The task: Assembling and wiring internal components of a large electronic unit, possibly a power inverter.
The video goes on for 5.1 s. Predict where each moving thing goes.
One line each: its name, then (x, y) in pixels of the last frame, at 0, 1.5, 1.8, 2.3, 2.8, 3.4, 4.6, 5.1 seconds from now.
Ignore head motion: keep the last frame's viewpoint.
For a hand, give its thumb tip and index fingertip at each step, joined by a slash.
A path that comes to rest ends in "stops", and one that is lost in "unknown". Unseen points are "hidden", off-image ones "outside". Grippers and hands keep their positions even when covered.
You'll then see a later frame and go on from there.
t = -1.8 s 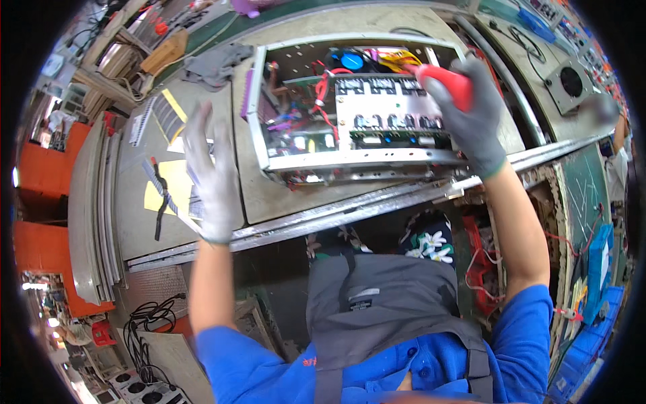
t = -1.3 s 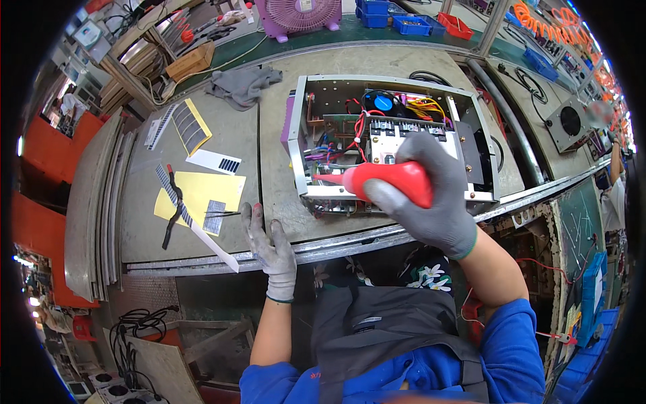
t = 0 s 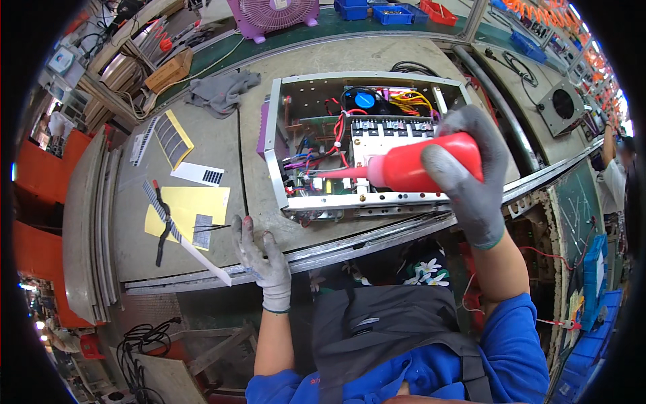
open metal-framed electronic unit: (371, 141) (392, 153) (412, 157) (431, 183) (433, 187) (429, 171) (387, 55) (389, 53)
red glue squeeze bottle: (422, 165) (519, 193) (522, 221) (482, 233) (483, 232) (486, 225) (506, 102) (513, 141)
left hand: (266, 236)/(247, 217) (332, 182)/(330, 166) (334, 166)/(326, 162) (386, 216)/(418, 167) (388, 214)/(423, 171) (382, 180)/(408, 166) (371, 28)/(374, 8) (367, 97)/(359, 46)
right hand: (421, 157)/(441, 138) (550, 188)/(538, 181) (547, 217)/(535, 208) (479, 228)/(498, 226) (484, 227)/(494, 228) (493, 217)/(497, 216) (503, 90)/(513, 98) (539, 137)/(526, 134)

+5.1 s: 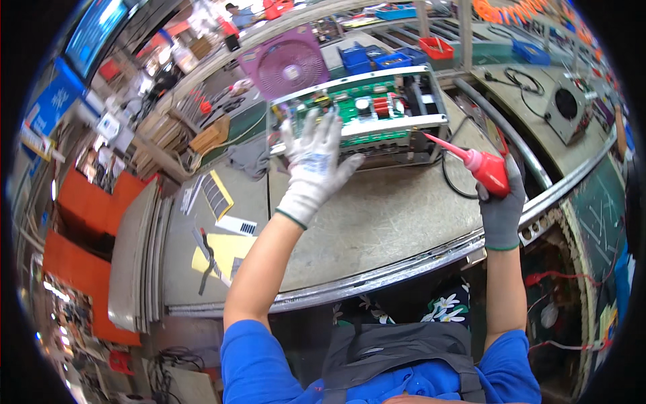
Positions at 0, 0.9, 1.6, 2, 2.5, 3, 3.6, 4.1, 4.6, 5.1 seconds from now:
open metal-framed electronic unit: (358, 121) (347, 170) (358, 212) (357, 209) (349, 179) (349, 177) (345, 180) stops
red glue squeeze bottle: (487, 170) (489, 159) (389, 252) (353, 291) (424, 210) (347, 233) (321, 242) (311, 246) (317, 245) (322, 241)
left hand: (353, 160)/(337, 119) (271, 124)/(255, 114) (267, 219)/(266, 187) (270, 219)/(267, 187) (264, 159)/(267, 148) (263, 126)/(266, 120) (267, 124)/(268, 114) (265, 125)/(267, 110) (269, 121)/(270, 120) (263, 128)/(267, 108)
right hand: (513, 157)/(501, 158) (521, 138)/(506, 136) (374, 261)/(406, 239) (337, 313)/(353, 299) (428, 209)/(449, 187) (345, 242)/(353, 235) (319, 242)/(320, 240) (307, 254)/(313, 246) (311, 253)/(319, 245) (319, 248)/(326, 234)

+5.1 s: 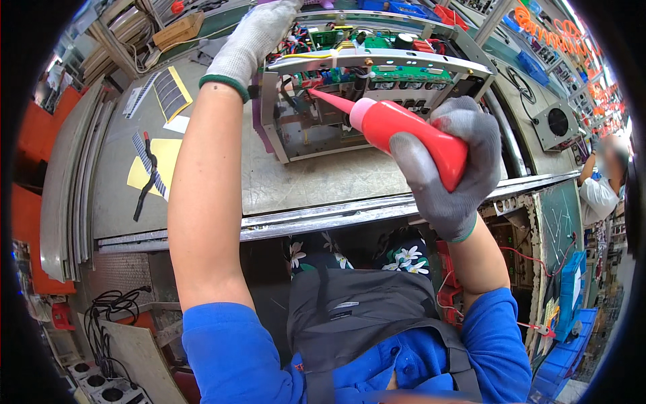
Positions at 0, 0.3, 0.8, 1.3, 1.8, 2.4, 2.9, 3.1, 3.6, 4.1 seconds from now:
red glue squeeze bottle: (406, 134) (364, 129) (375, 134) (364, 145) (369, 141) (372, 143) (429, 176) (447, 185) (446, 178) (431, 150)
left hand: (271, 12)/outside (278, 11)/outside (285, 6)/outside (284, 0)/outside outside/(273, 4) outside/(264, 8) (232, 49)/(224, 37) (294, 120)/(283, 120) (296, 117)/(289, 116) (299, 15)/outside
right hand: (386, 145)/(430, 124) (344, 138)/(383, 124) (359, 144)/(393, 123) (349, 150)/(374, 139) (347, 142)/(374, 134) (354, 143)/(382, 136) (455, 166)/(445, 165) (467, 174)/(452, 172) (469, 170)/(448, 167) (427, 149)/(453, 144)

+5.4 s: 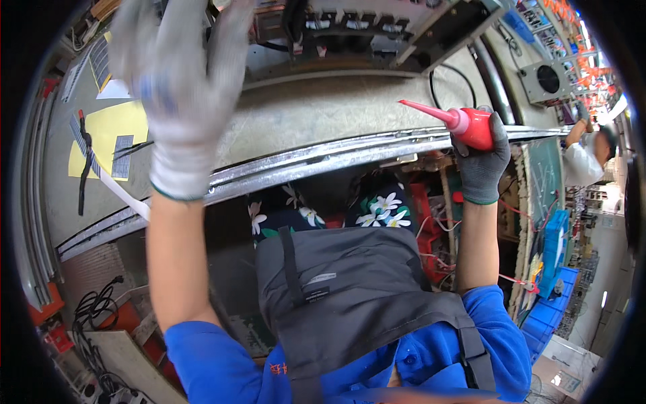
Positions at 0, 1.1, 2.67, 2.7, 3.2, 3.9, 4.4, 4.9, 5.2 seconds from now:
open metal-framed electronic unit: (348, 25) (338, 17) outside outside outside outside (355, 93) (337, 99) (345, 91)
red glue squeeze bottle: (472, 127) (428, 106) (377, 84) (379, 84) (357, 174) (133, 53) stops
left hand: (240, 19)/outside (208, 32)/(157, 23) (216, 38)/(168, 5) (214, 37)/(167, 8) (363, 208)/(341, 168) outside (258, 246)/(213, 175) (208, 204)/(242, 173) (229, 210)/(254, 181)
right hand: (498, 115)/(481, 107) (418, 115)/(456, 102) (343, 91)/(364, 76) (345, 91)/(367, 76) (384, 176)/(374, 162) unknown

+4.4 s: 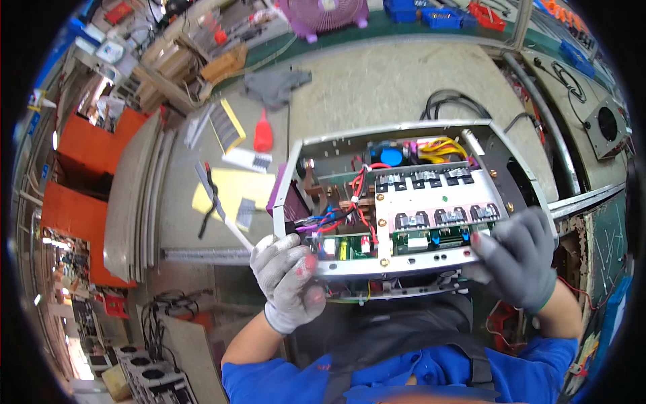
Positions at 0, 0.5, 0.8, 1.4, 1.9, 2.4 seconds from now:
left hand: (322, 291)/(308, 259) (306, 264)/(329, 252) (317, 271)/(335, 257) (328, 281)/(333, 265) (305, 273)/(313, 257) (303, 283)/(307, 275)
right hand: (463, 270)/(479, 239) (379, 265)/(385, 250) (353, 249)/(349, 234) (347, 255)/(352, 242) stops

